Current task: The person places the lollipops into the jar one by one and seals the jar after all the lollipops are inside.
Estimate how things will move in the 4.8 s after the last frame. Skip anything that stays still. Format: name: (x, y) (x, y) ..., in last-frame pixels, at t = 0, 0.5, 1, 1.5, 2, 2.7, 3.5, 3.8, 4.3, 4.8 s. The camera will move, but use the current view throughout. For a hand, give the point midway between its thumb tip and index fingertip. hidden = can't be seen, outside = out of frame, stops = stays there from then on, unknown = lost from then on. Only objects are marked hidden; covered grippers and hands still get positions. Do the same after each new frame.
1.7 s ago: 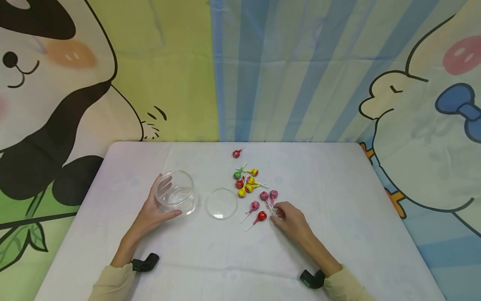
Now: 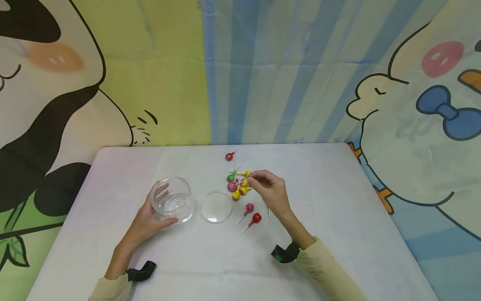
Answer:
pink lollipop: (233, 186) (173, 194) (164, 206) hidden hidden (168, 217) stops
red lollipop: (256, 218) (256, 218) (256, 218) (256, 218) (256, 218) (256, 217) (256, 216) (258, 216) (247, 216) (235, 216)
right hand: (247, 180) (184, 188) (157, 207) (156, 209) (157, 210) (215, 226) (240, 235) (241, 234) (240, 223) (238, 209)

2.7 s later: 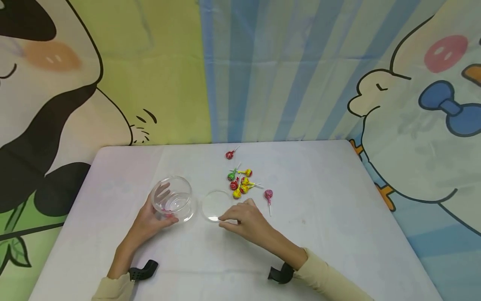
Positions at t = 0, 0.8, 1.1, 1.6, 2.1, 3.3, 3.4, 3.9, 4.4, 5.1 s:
red lollipop: (257, 216) (257, 215) (259, 214) (249, 215) (236, 216) (166, 207) stops
right hand: (217, 226) (242, 234) (243, 233) (242, 222) (239, 208) (170, 199) (167, 200) (162, 203) (163, 205) (196, 201)

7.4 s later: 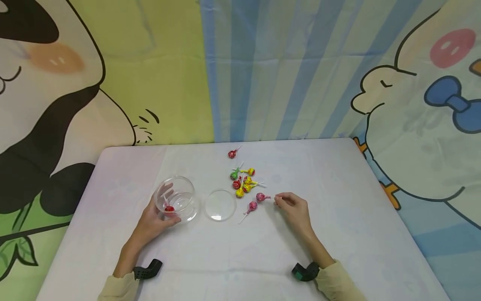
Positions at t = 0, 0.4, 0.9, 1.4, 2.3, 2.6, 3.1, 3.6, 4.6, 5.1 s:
pink lollipop: (262, 197) (248, 190) (215, 191) (174, 205) (166, 205) (166, 202) (180, 206) stops
right hand: (274, 198) (262, 190) (231, 187) (186, 200) (169, 203) (169, 201) (171, 198) (170, 199) (235, 223) (236, 229)

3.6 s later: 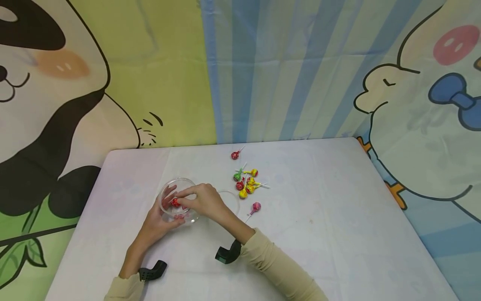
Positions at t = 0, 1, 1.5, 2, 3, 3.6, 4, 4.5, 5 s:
pink lollipop: (256, 207) (256, 207) (259, 208) (258, 208) (242, 214) (218, 200) (198, 195) (184, 204) (180, 203)
right hand: (174, 200) (238, 224) (240, 229) (240, 226) (247, 213) (228, 198) (209, 193) (185, 195) (182, 198)

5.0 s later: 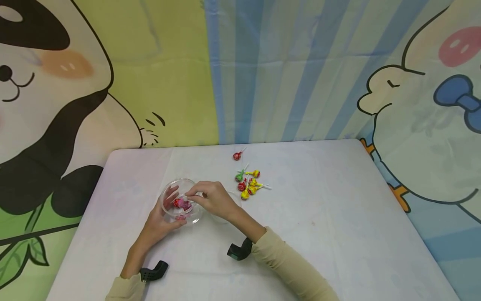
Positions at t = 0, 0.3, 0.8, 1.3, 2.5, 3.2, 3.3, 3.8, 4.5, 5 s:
pink lollipop: (182, 203) (183, 204) (187, 210) stops
yellow lollipop: (253, 182) (253, 182) (253, 182) (253, 182) (254, 183) (235, 182) (224, 182) (178, 203) (172, 200) (175, 200)
right hand: (184, 198) (182, 198) (183, 200) (192, 199) (267, 185) (250, 177) (239, 178) (191, 199) (178, 194) (177, 196)

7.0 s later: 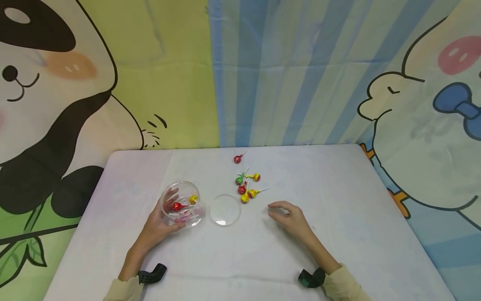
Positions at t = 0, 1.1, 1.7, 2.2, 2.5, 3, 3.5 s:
yellow lollipop: (253, 193) (253, 192) (257, 189) (244, 183) (217, 186) (181, 197) (173, 202)
right hand: (268, 211) (264, 189) (265, 183) (255, 174) (230, 176) (189, 189) (178, 197)

